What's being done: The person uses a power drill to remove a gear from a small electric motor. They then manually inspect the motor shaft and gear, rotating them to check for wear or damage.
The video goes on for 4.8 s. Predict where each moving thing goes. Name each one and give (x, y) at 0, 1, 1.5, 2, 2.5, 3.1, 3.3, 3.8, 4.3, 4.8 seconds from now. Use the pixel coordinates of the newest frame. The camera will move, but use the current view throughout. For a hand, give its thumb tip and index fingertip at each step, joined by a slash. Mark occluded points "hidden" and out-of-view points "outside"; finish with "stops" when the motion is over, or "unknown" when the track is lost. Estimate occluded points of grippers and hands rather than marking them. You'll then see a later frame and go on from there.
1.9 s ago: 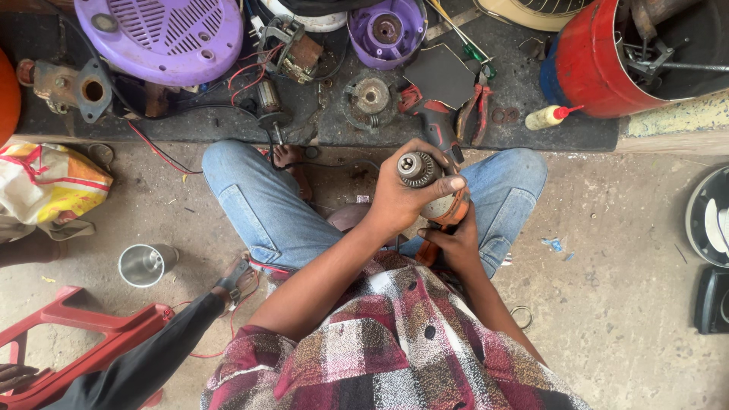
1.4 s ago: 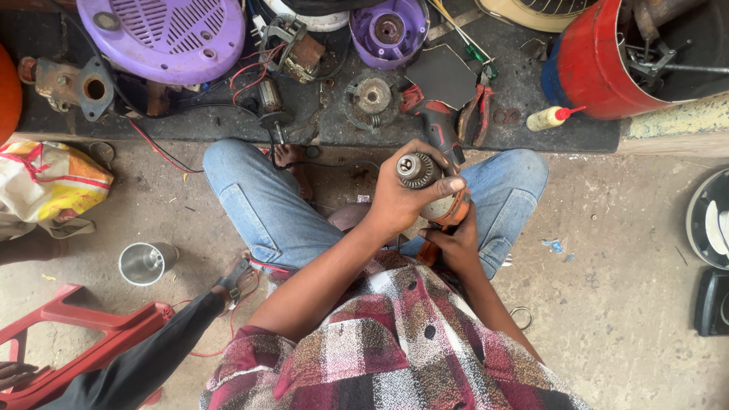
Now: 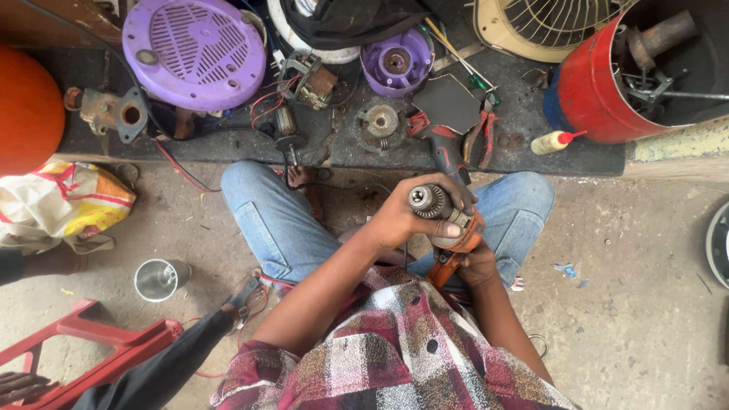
orange power drill: (453, 230) (435, 219) (439, 220) (434, 216) stops
left hand: (457, 233)/(455, 207) (432, 203)/(425, 182) (437, 206)/(428, 187) (433, 200)/(422, 184) (435, 197)/(423, 182) (433, 195)/(420, 180) (433, 197)/(420, 181) (424, 206)/(417, 188) (420, 206)/(414, 187) (414, 203)/(408, 183)
right hand: (464, 261)/(446, 223) (459, 262)/(436, 227) (460, 259)/(437, 229) (435, 242)/(440, 214) (419, 249)/(441, 207) (422, 246)/(440, 205) (435, 243)/(439, 209) (452, 252)/(433, 224) (453, 253)/(434, 227) (450, 253)/(428, 233)

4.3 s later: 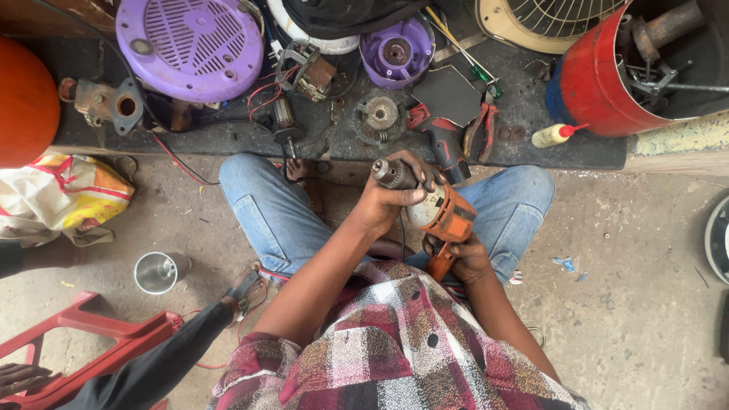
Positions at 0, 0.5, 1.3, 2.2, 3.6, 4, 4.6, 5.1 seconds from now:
orange power drill: (439, 212) (436, 209) (435, 208) (431, 199) stops
left hand: (424, 200)/(418, 181) (418, 196)/(412, 177) (420, 191)/(415, 175) (409, 160)/(403, 154) (423, 172)/(411, 161) (434, 177)/(418, 164) (451, 182)/(432, 167) (446, 182)/(428, 166)
right hand: (454, 247)/(435, 220) (450, 247)/(430, 226) (447, 246)/(428, 224) (429, 231)/(443, 209) (424, 233)/(442, 198) (423, 233)/(438, 196) (417, 222)/(441, 196) (418, 228)/(440, 193)

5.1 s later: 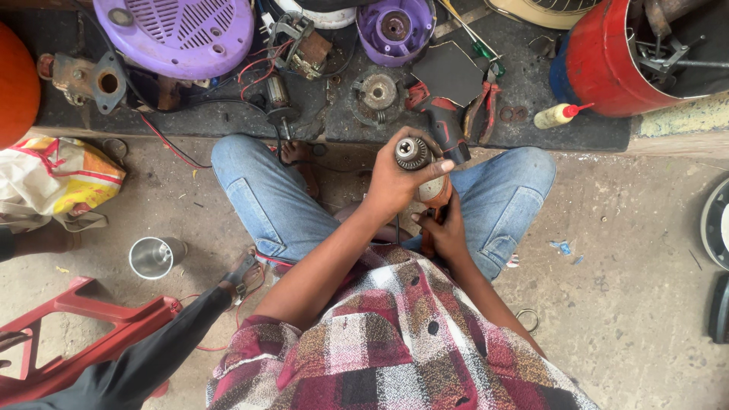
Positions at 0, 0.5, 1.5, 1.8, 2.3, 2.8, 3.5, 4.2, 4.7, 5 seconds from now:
orange power drill: (432, 188) (431, 187) (430, 188) (432, 187) (429, 184) (427, 182) (427, 180) (428, 178) (425, 176) (421, 174)
left hand: (450, 166)/(431, 149) (450, 165)/(431, 149) (448, 166)/(430, 150) (449, 163)/(430, 145) (438, 154)/(423, 140) (433, 149)/(421, 137) (433, 146)/(419, 136) (423, 134)/(411, 130) (414, 126)/(404, 127) (409, 126)/(399, 125)

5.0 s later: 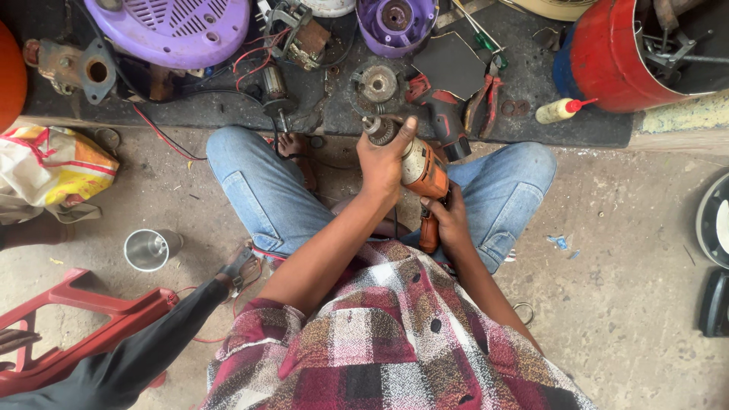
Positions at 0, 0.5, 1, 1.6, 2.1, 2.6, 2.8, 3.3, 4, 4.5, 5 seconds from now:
orange power drill: (423, 170) (429, 173) (427, 169) (466, 173) (459, 174) (453, 176) (451, 175) (453, 181) (449, 188) stops
left hand: (412, 122)/(402, 121) (431, 132)/(417, 127) (411, 123)/(405, 121) (349, 109)/(349, 101) (322, 72)/(316, 76) (324, 72)/(313, 77) (328, 82)/(313, 83) (344, 99)/(344, 89) (412, 88)/(423, 79) (401, 88)/(413, 83) (406, 90)/(415, 83)
right hand: (425, 200)/(438, 179) (418, 203)/(434, 179) (435, 211)/(437, 178) (466, 237)/(448, 203) (460, 237)/(439, 201) (454, 238)/(435, 204) (453, 237)/(433, 203) stops

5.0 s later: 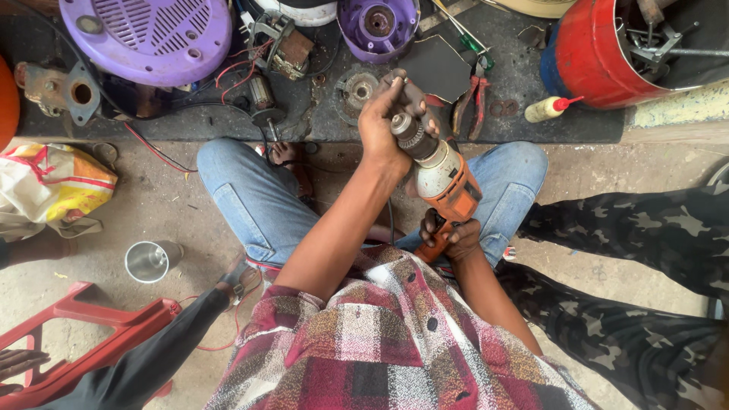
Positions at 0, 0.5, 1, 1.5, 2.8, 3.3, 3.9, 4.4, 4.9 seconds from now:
small thin drill bit: hidden (405, 85) hidden hidden (374, 94) (397, 113) (401, 117) (398, 118) hidden
left hand: (397, 83)/(406, 75) (394, 84)/(410, 79) (400, 82)/(418, 90) (412, 82)/(426, 95) (363, 88)/(371, 81) (395, 108)/(395, 102) (399, 108)/(401, 111) (396, 110)/(404, 107) (388, 110)/(392, 111)
right hand: (455, 237)/(426, 198) (460, 238)/(433, 204) (456, 235)/(427, 207) (461, 246)/(433, 220) (462, 245)/(425, 207) (461, 245)/(425, 208) (460, 245)/(425, 211) (449, 222)/(426, 195) (432, 213)/(429, 202)

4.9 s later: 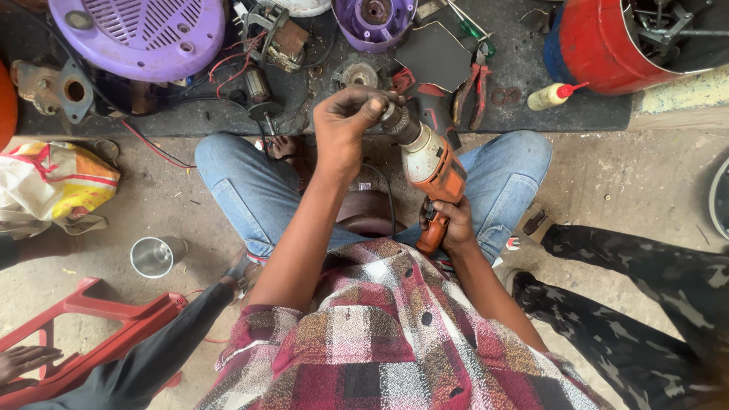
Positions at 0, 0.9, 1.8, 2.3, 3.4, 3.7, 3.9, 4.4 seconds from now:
left hand: (382, 100)/(387, 100) (378, 107)/(380, 105) (368, 82)/(382, 94) (361, 80)/(375, 91) (380, 76)/(392, 96) (390, 86)/(404, 96) (398, 108)/(405, 110) (378, 106)/(389, 113)
right hand: (434, 200)/(430, 189) (421, 213)/(433, 175) (420, 215)/(430, 176) (415, 212)/(433, 167) (429, 206)/(423, 174) (439, 207)/(426, 187) stops

